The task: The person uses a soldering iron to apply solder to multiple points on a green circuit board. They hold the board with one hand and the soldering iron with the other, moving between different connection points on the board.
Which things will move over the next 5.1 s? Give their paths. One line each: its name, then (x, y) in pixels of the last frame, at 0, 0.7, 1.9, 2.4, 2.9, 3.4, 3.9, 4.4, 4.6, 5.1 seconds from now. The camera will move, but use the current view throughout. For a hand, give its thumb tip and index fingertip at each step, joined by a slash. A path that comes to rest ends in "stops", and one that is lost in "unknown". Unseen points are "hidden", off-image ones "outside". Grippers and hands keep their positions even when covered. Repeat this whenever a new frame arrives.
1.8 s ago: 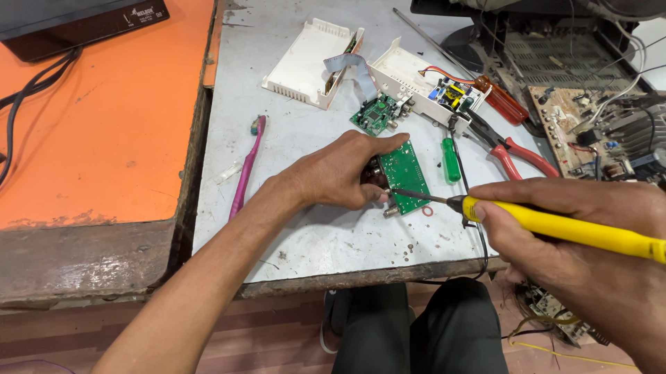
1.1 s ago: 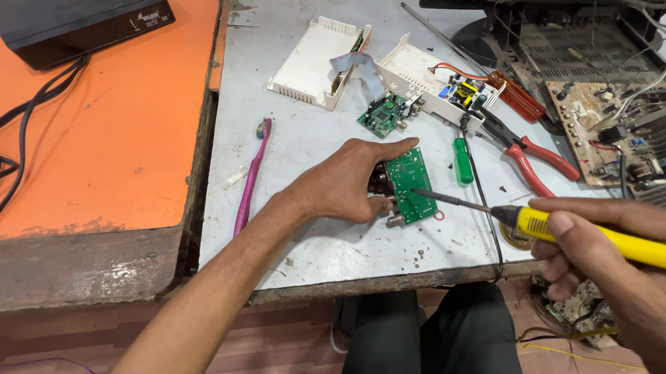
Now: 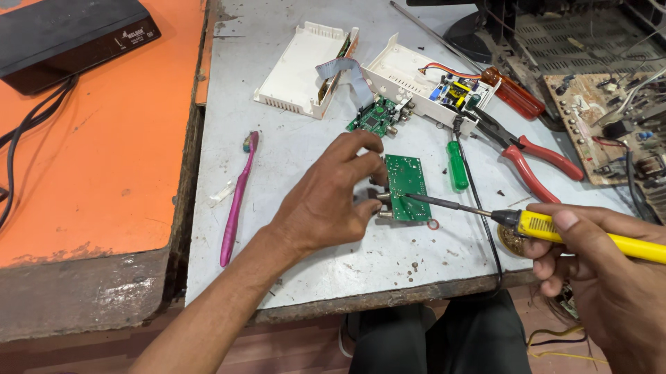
yellow soldering iron: (549, 228) (572, 208) (526, 213) (526, 212) (531, 211) (541, 210) (528, 208) (510, 213) (492, 219) (493, 242)
green circuit board: (407, 188) (422, 185) (414, 191) (414, 193) (415, 197) (420, 199) (416, 199) (410, 204) (407, 207) (409, 215)
small metal coaxial connector: (383, 196) (399, 195) (393, 199) (392, 201) (392, 204) (394, 205) (391, 205) (386, 209) (382, 212) (384, 218)
left hand: (375, 206)/(380, 185) (427, 201)/(419, 190) (401, 209)/(401, 198) (401, 211)/(402, 201) (410, 211)/(403, 207) (413, 209)/(415, 205) (397, 206)/(399, 205) (379, 220)/(378, 218) (369, 227)/(368, 227) (377, 249)/(377, 249)
right hand: (565, 214)/(538, 213) (594, 191)/(561, 199) (539, 201)/(525, 204) (539, 196)/(526, 204) (541, 194)/(528, 203) (548, 195)/(532, 201) (540, 193)/(526, 202) (518, 207)/(511, 203) (493, 217)/(490, 208) (479, 250)/(478, 234)

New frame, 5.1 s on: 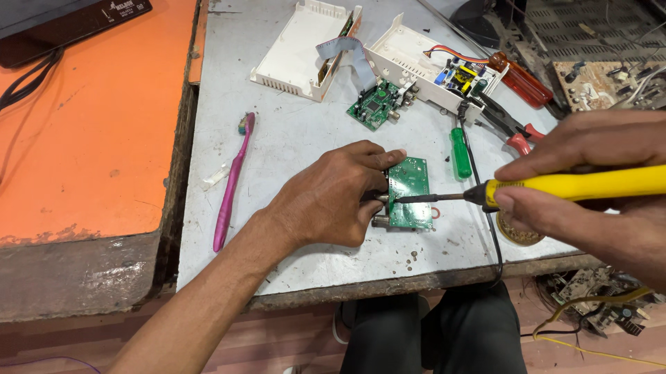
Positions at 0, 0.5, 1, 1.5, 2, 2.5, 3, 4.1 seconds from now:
yellow soldering iron: (526, 191) (536, 194) (546, 184) (553, 136) (545, 135) (535, 148) (563, 138) (590, 170)
green circuit board: (409, 193) (412, 200) (418, 187) (423, 146) (429, 144) (428, 154) (449, 154) (456, 157)
left hand: (369, 209)/(370, 208) (376, 213)/(373, 213) (384, 196)/(389, 189) (393, 161)/(399, 145) (403, 156)/(403, 146) (399, 168)/(403, 157) (412, 166)/(409, 165) (413, 173)/(416, 169)
right hand: (507, 203)/(504, 182) (504, 201)/(508, 181) (533, 196)/(528, 176) (561, 124)/(552, 123) (550, 122)/(544, 122) (538, 142)/(533, 134) (550, 141)/(547, 130) (614, 148)/(593, 157)

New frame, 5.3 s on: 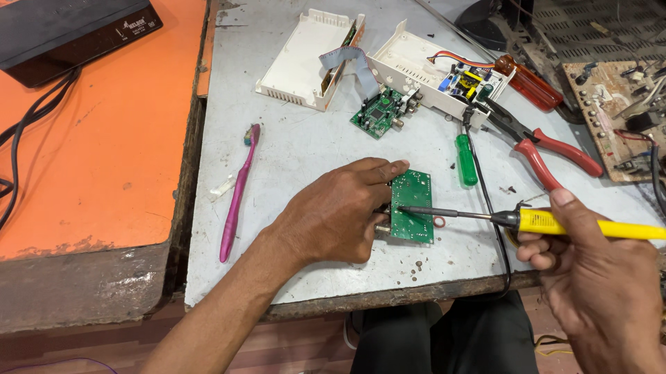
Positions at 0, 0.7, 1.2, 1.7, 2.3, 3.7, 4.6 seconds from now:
yellow soldering iron: (546, 222) (549, 270) (551, 273) (556, 261) (542, 254) outside outside
green circuit board: (411, 206) (406, 232) (412, 243) (418, 226) (416, 221) (568, 329) hidden
left hand: (370, 220)/(374, 219) (364, 233)/(369, 232) (366, 239)/(373, 236) (371, 231)/(375, 231) (373, 226)/(378, 226) (401, 262)/(408, 251) outside
right hand: (565, 197)/(544, 213) (576, 247)/(561, 273) (579, 251)/(550, 258) (590, 239)/(557, 249) (564, 233)/(540, 242) outside outside

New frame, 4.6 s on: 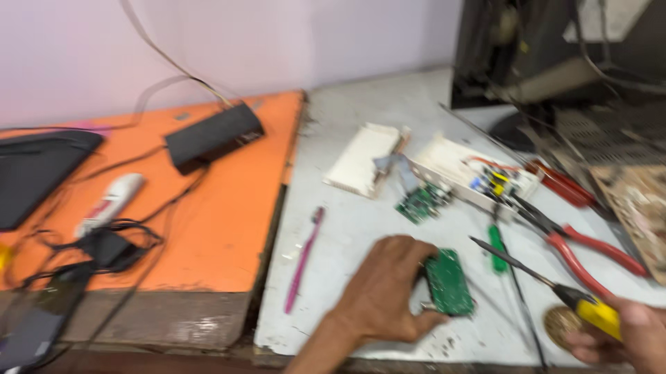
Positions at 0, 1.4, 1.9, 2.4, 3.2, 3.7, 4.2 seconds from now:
yellow soldering iron: (604, 316) outside outside outside (614, 336) (637, 339) (641, 313)
green circuit board: (448, 282) (290, 135) stops
green circuit board with ribbon cable: (419, 204) (398, 200) (410, 210) (419, 214) (425, 221) (432, 221) (432, 214)
left hand: (445, 322)/(437, 252) (392, 236)/(386, 217) (393, 241)/(393, 219) (395, 220)/(400, 212) (405, 265)/(405, 224) (422, 275)/(437, 242) (422, 231)/(429, 218)
right hand: (611, 286)/(592, 290) outside outside outside (658, 332)/(632, 320) outside/(654, 327) outside/(653, 304)

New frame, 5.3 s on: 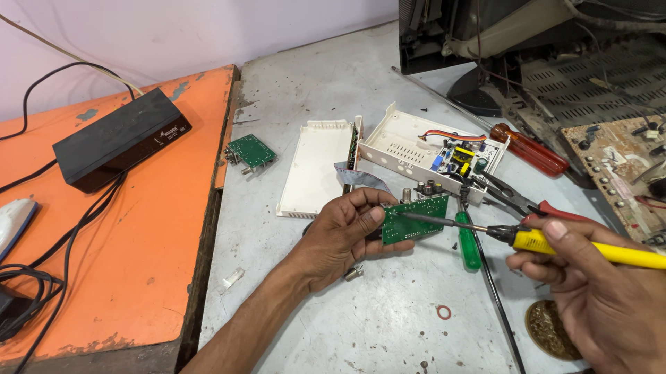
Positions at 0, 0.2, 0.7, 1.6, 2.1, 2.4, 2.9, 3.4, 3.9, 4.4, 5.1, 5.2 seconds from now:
yellow soldering iron: (541, 242) (543, 238) (548, 230) (548, 221) (551, 216) (549, 215) (549, 220) (549, 224) (567, 240) (576, 268) (575, 280) (576, 286)
green circuit board with ribbon cable: (414, 219) (416, 218) (418, 211) (421, 207) (424, 208) (422, 208) (421, 214) (420, 218) (422, 218) (423, 214) stops
left hand: (382, 210)/(396, 206) (383, 209)/(397, 205) (385, 209)/(398, 201) (390, 211)/(402, 196) (393, 210)/(403, 198) (394, 211)/(401, 201) (395, 214)/(402, 206) (396, 218)/(401, 209) (394, 213)/(405, 216) (403, 218)/(411, 222) (407, 225)/(410, 225) (408, 227)/(411, 225)
right hand: (557, 226)/(533, 225) (563, 222)/(537, 225) (569, 211)/(542, 221) (568, 205)/(542, 217) (568, 202)/(542, 217) (568, 201)/(542, 216) (567, 205)/(540, 218) (563, 207)/(539, 220) (588, 225)/(562, 227) (597, 265)/(581, 251) (599, 280)/(587, 263) (592, 288)/(578, 273)

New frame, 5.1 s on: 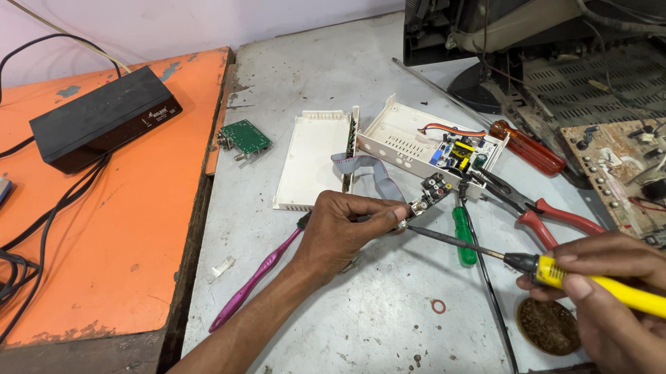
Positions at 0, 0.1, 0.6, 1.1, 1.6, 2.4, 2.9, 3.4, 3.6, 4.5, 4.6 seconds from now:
yellow soldering iron: (560, 274) (560, 280) (558, 286) (559, 280) (556, 282) (558, 280) (559, 288) (560, 291) (559, 291) (551, 289) (545, 290)
left hand: (400, 216)/(402, 216) (400, 217)/(403, 217) (399, 216)/(402, 217) (397, 214)/(401, 213) (395, 209)/(397, 215) (398, 212)/(403, 207) (401, 219)/(405, 209) (400, 220)/(408, 211) (401, 221)/(409, 210) (385, 200)/(401, 202) (384, 199)/(401, 203)
right hand: (582, 275)/(572, 258) (575, 282)/(563, 268) (569, 292)/(559, 273) (571, 279)/(566, 267) (561, 278)/(559, 270) (568, 276)/(560, 269) (567, 286)/(561, 279) (568, 286)/(561, 279) (565, 286)/(561, 279) (562, 285)/(557, 275) (552, 290)/(551, 278)

